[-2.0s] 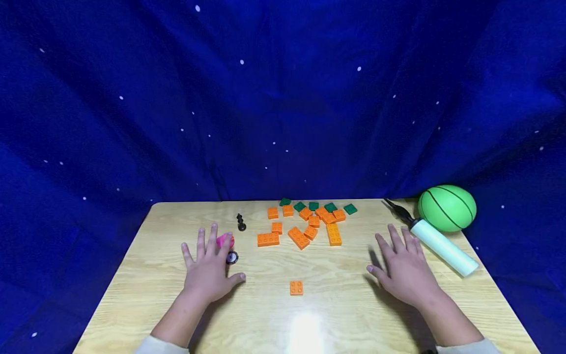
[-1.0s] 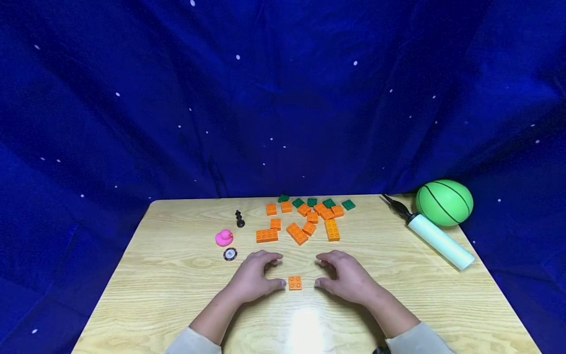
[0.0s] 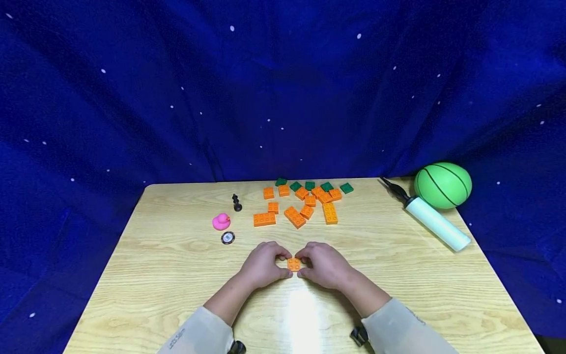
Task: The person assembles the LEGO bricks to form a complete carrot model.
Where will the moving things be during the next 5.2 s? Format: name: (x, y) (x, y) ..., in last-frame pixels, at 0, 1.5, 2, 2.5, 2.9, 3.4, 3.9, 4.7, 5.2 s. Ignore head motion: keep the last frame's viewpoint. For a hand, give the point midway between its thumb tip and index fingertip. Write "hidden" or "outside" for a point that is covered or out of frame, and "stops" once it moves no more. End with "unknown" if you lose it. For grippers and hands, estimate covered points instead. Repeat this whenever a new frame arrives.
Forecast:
small square orange brick: (294, 265) (310, 261) stops
long yellow-orange brick: (330, 213) (330, 213) (330, 213) (330, 213) (330, 211) (331, 215) (332, 224) (319, 244) (310, 252)
left hand: (295, 262) (310, 260) (310, 260) (310, 260) (310, 260) (310, 260) (310, 258) (309, 244) (308, 247)
right hand: (300, 262) (320, 241) (325, 222) (330, 213) (331, 214) (336, 216) (338, 224) (327, 242) (319, 248)

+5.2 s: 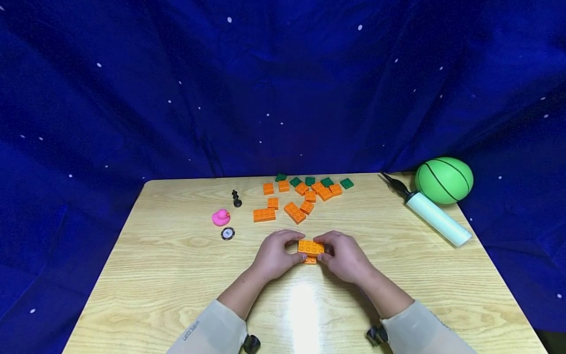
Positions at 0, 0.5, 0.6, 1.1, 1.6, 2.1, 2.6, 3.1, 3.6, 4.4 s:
left hand: (308, 243) (308, 249) (308, 249) (308, 251) (307, 251) (308, 252) (307, 253) (307, 254) (308, 255) (307, 249)

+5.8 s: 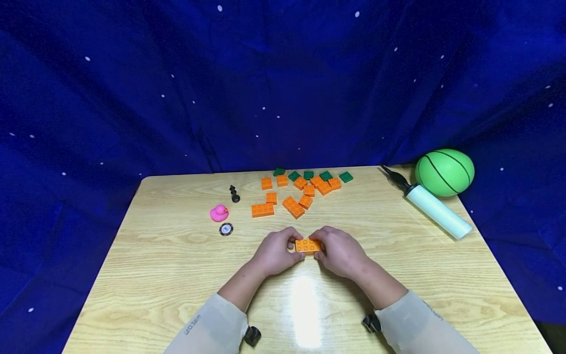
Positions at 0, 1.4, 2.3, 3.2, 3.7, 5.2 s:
right hand: (316, 243) (316, 246) (316, 247) (318, 246) (315, 245) (300, 210)

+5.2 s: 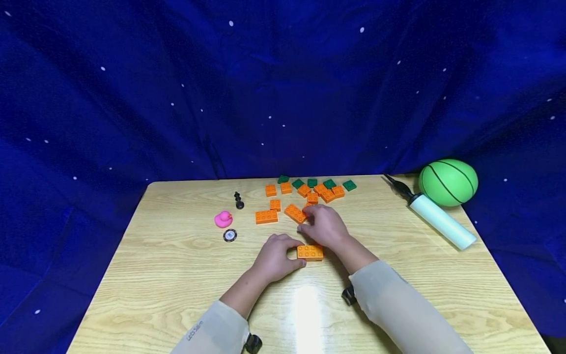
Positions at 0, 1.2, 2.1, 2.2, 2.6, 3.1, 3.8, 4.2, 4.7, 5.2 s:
long orange brick: (295, 213) (302, 219) (313, 231) (314, 232) (317, 239) (319, 244) stops
right hand: (304, 217) (310, 217) (320, 227) (321, 229) (323, 234) (323, 239) stops

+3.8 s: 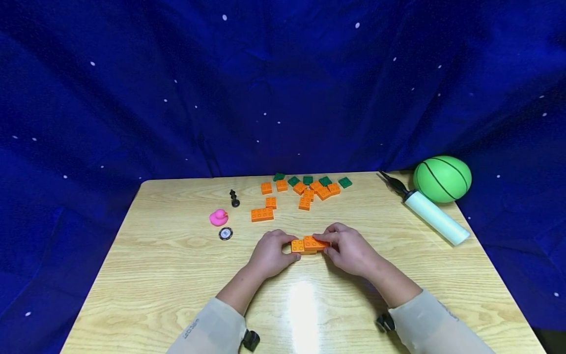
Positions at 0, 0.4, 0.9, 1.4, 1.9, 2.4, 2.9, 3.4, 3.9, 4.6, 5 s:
long orange brick: (263, 214) (263, 214) (263, 214) (263, 214) (263, 214) (263, 214) (263, 214) (263, 215) (265, 217) (271, 223) (277, 228)
left hand: (302, 244) (302, 244) (302, 244) (302, 244) (299, 243) (286, 231) (274, 217) (270, 213) (268, 215) (274, 221) (280, 226)

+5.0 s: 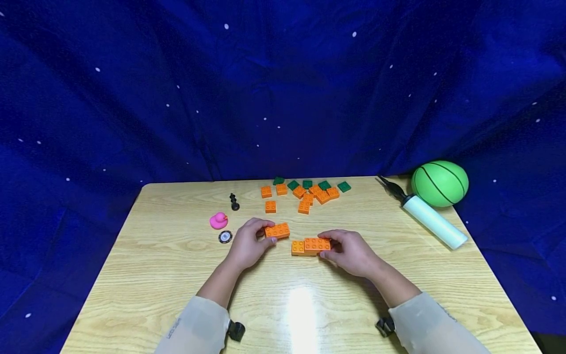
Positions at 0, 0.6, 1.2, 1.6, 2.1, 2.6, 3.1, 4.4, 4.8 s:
long orange brick: (277, 231) (288, 241) (290, 246) stops
left hand: (280, 229) (289, 237) (295, 242) stops
right hand: (322, 242) (321, 242) (319, 243) (318, 244) (317, 244) (317, 244) (318, 239) (314, 212) (310, 208)

